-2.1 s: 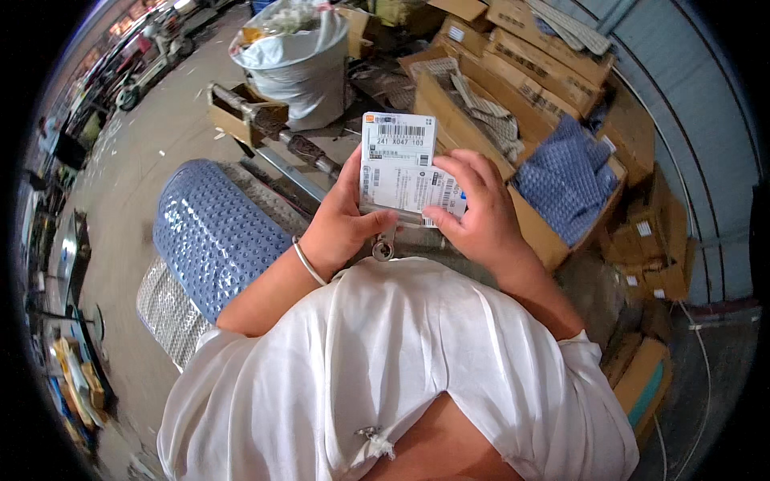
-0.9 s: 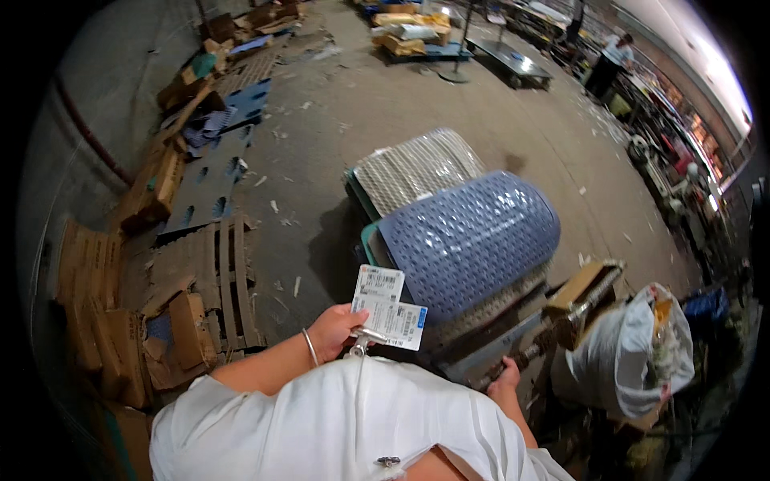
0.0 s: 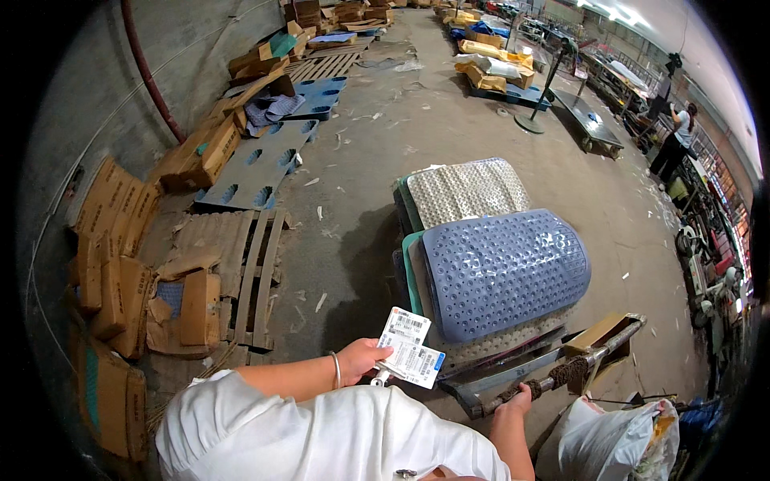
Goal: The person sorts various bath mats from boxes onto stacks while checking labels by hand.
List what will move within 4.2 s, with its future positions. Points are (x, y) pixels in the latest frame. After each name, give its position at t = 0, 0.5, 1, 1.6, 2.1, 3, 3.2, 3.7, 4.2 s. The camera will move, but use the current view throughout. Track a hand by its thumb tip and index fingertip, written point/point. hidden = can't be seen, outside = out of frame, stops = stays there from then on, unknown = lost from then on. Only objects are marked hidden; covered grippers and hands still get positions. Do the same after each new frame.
shipping labels with metal clip: (407, 350) (364, 290) (326, 240) (327, 184) (312, 73) (316, 42) (299, 51) (286, 74) (246, 94)
platform cart loaded with mats: (491, 277) (482, 231) (474, 203) (454, 166) (451, 150) (448, 138) (442, 137) (477, 149) (477, 149)
left hand: (392, 350)/(402, 354) (347, 294)/(357, 298) (311, 244)/(322, 246) (314, 188)/(322, 192) (314, 78)/(313, 79) (322, 47)/(295, 45) (305, 57)/(284, 55) (288, 82)/(289, 83) (255, 92)/(253, 98)
right hand: (523, 382)/(516, 381) (516, 309)/(512, 311) (486, 237)/(485, 247) (456, 177)/(456, 196) (465, 140)/(462, 149) (419, 142)/(425, 144) (422, 144)/(427, 146) (305, 71)/(299, 66) (270, 65)/(270, 66)

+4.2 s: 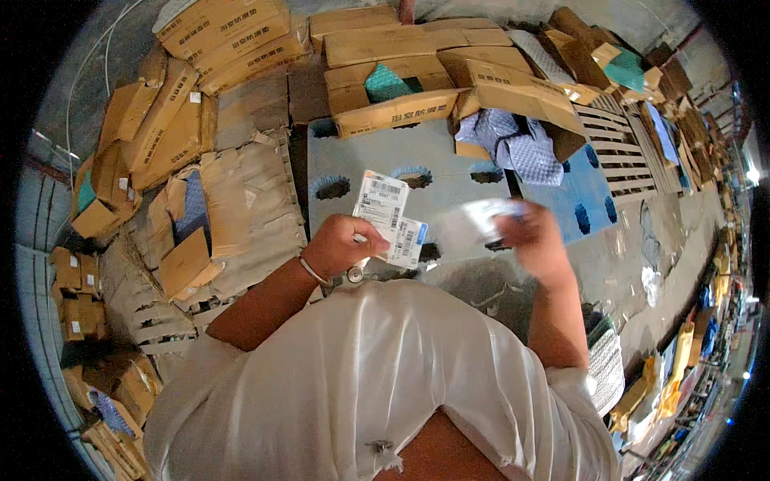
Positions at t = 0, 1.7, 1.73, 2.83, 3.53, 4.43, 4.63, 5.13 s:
shipping labels with metal clip: (385, 222) (325, 128) (327, 129) (550, 385) (679, 375) (697, 328) (693, 370) (634, 376)
green bath mat: (385, 83) (385, 74) (387, 69) (582, 384) (668, 394) (668, 349) (669, 371) (578, 404)
left hand: (388, 252)/(382, 248) (325, 129)/(324, 137) (326, 130)/(324, 138) (559, 355)/(561, 353) (691, 358)/(693, 356) (706, 317)/(707, 317) (700, 366)/(699, 369) (641, 368)/(642, 366)
right hand: (499, 224)/(499, 221) (391, 90)/(397, 96) (387, 87)/(396, 92) (567, 402)/(572, 392) (636, 426)/(643, 424) (621, 378)/(619, 379) (629, 388)/(626, 388) (557, 401)/(551, 404)

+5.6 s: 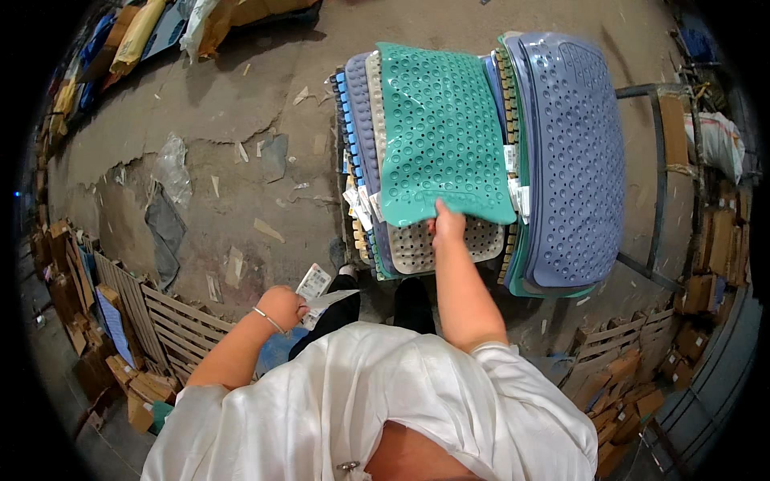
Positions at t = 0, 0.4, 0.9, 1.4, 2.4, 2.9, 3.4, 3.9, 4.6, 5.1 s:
shipping labels with metal clip: (320, 293) (318, 280) (321, 295) (367, 267) (361, 223) (339, 335) (245, 464) (233, 386) outside outside
green bath mat: (440, 135) (372, 21) (423, 151) (437, 181) (384, 329) (384, 329) (384, 329) (384, 329) hidden hidden
left hand: (307, 311)/(296, 310) (305, 299)/(295, 299) (309, 312)/(298, 311) (351, 277)/(337, 268) (344, 222)/(348, 221) (309, 406)/(245, 218) (260, 467)/(109, 378) (283, 405)/(278, 381) outside outside
right hand: (439, 197)/(437, 200) (531, 63)/(523, 56) (454, 235)/(452, 236) (488, 235)/(479, 223) (440, 274)/(437, 276) (443, 367)/(473, 314) (296, 471)/(292, 465) (277, 410)/(263, 402) outside outside

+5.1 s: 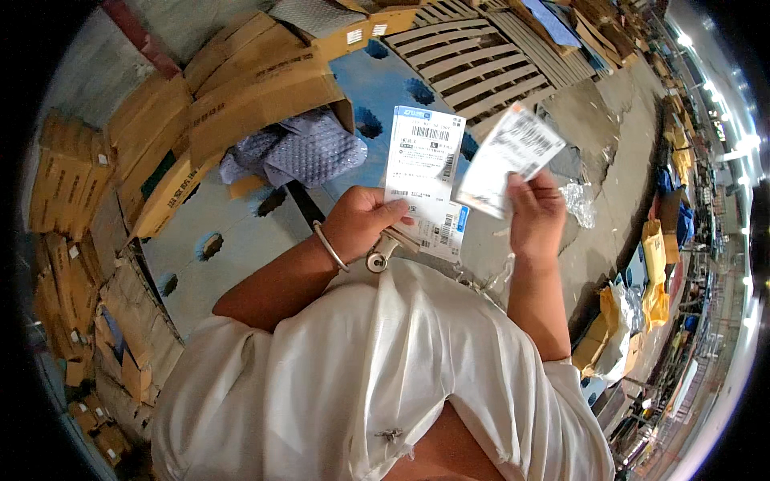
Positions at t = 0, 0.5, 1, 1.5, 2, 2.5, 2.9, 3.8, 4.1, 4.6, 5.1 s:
shipping labels with metal clip: (423, 180) (397, 161) (398, 136) (412, 120) (372, 125) (319, 222) (309, 254) (321, 248) (316, 256) (390, 184) (517, 236)
purple-gray bath mat: (310, 150) (310, 150) (310, 150) (310, 150) (310, 150) (310, 150) (314, 167) (289, 157) (268, 150) (458, 147) (584, 350)
left hand: (405, 207)/(413, 212) (371, 196)/(385, 200) (384, 182)/(389, 190) (400, 161)/(405, 161) (356, 159)/(358, 176) (307, 229)/(308, 239) (296, 259)/(292, 265) (308, 255)/(306, 260) (315, 225)/(316, 218) (369, 191)/(371, 189) (491, 217)/(495, 225)
right hand: (512, 179)/(513, 164) (426, 160)/(428, 156) (417, 136)/(409, 132) (420, 141)/(406, 109) (390, 76)/(365, 58) (321, 175)/(320, 180) (323, 147)/(325, 143) (303, 164)/(305, 164) (294, 153)/(296, 121) (572, 186)/(585, 139) outside/(659, 477)

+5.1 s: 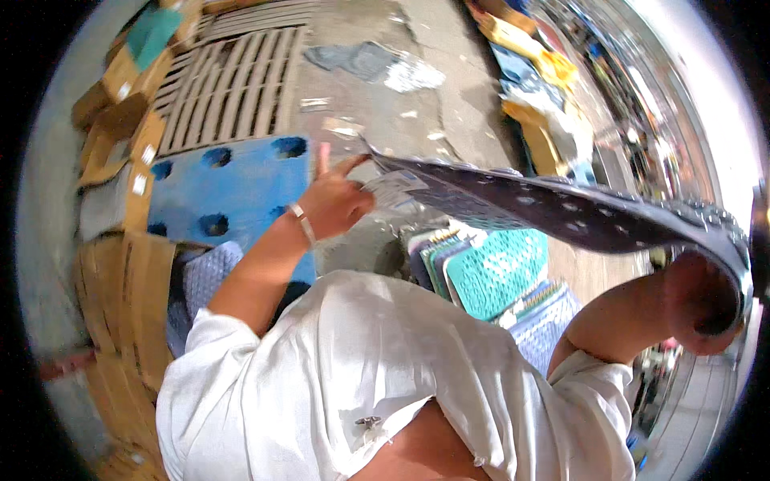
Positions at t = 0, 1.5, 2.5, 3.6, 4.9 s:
shipping labels with metal clip: (395, 192) (464, 268) (458, 255) (546, 199) (550, 172)
purple-gray bath mat: (559, 210) (501, 267) (515, 277) (551, 240) (551, 240)
left hand: (358, 206)/(368, 209) (457, 265)/(449, 266) (452, 242)/(449, 237) (536, 188)/(550, 182) (528, 173)/(539, 177)
right hand: (732, 313)/(742, 270) (474, 296)/(474, 300) (483, 292)/(478, 288) (556, 224)/(555, 222) (555, 195)/(561, 198)

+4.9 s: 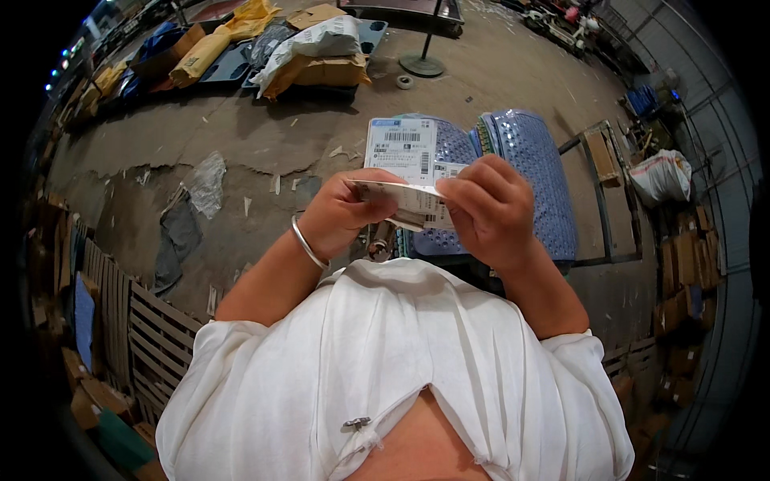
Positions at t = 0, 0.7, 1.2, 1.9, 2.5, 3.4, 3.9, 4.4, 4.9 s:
shipping labels with metal clip: (407, 178) (407, 203) (302, 270) (188, 382) (167, 438) (148, 432) (142, 421) (160, 408) (147, 404)
left hand: (394, 208)/(403, 189) (398, 226)/(394, 229) (321, 304)/(326, 292) (221, 403)/(219, 388) (191, 444)/(188, 431) (162, 453)/(156, 461) (156, 446)/(149, 452) (173, 406)/(180, 405) (164, 405)/(171, 397)
right hand: (444, 197)/(453, 196) (413, 170)/(406, 163) (311, 257)/(309, 254) (195, 370)/(196, 359) (158, 418)/(155, 416) (81, 380)/(76, 381) (76, 376)/(74, 376) (72, 364)/(71, 365) (116, 384)/(116, 390)

